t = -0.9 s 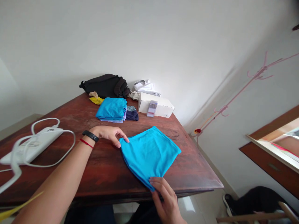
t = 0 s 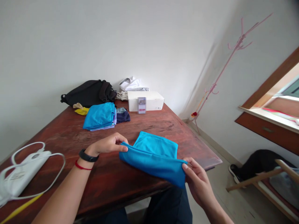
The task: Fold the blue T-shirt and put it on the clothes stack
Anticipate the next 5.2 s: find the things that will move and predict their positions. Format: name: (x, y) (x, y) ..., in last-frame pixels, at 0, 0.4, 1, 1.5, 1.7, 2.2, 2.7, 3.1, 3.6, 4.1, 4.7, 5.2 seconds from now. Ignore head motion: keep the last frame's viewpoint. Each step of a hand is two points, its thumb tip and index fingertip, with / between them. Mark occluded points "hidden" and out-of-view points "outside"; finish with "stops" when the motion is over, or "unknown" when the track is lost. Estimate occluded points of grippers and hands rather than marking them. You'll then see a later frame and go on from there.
blue T-shirt: (153, 159) (155, 159) (158, 155) (158, 152) (158, 152) (158, 152) (156, 152) (156, 153) (158, 153) (156, 152) (157, 154) (160, 157)
left hand: (129, 150)/(126, 153) (142, 135)/(140, 140) (144, 144)/(145, 136) (143, 140)/(144, 135) (144, 145)/(143, 133) (155, 155)/(159, 143) (154, 155)/(153, 142) (152, 154)/(147, 138) (152, 155)/(146, 139) (156, 155)/(155, 142) (153, 154)/(151, 141) (159, 178)/(169, 171)
right hand: (183, 164)/(181, 165) (178, 147)/(177, 148) (177, 141)/(175, 140) (178, 140)/(174, 139) (177, 141)/(174, 138) (164, 149)/(163, 140) (160, 151)/(163, 140) (161, 151)/(164, 140) (163, 151)/(165, 139) (155, 156)/(152, 144) (164, 157)/(162, 143) (169, 162)/(168, 149)

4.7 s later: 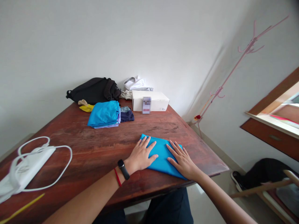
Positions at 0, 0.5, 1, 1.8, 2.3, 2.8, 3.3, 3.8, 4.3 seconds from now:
blue T-shirt: (162, 156) (164, 160) (165, 158) (168, 157) (139, 113) (116, 112) (101, 111) stops
left hand: (157, 156)/(156, 142) (164, 181)/(174, 175) (164, 172)/(170, 168) (144, 134)/(152, 144) unknown
right hand: (168, 159)/(166, 145) (174, 165)/(172, 152) (181, 197)/(174, 163) (175, 147)/(169, 152) (136, 96)/(137, 103) unknown

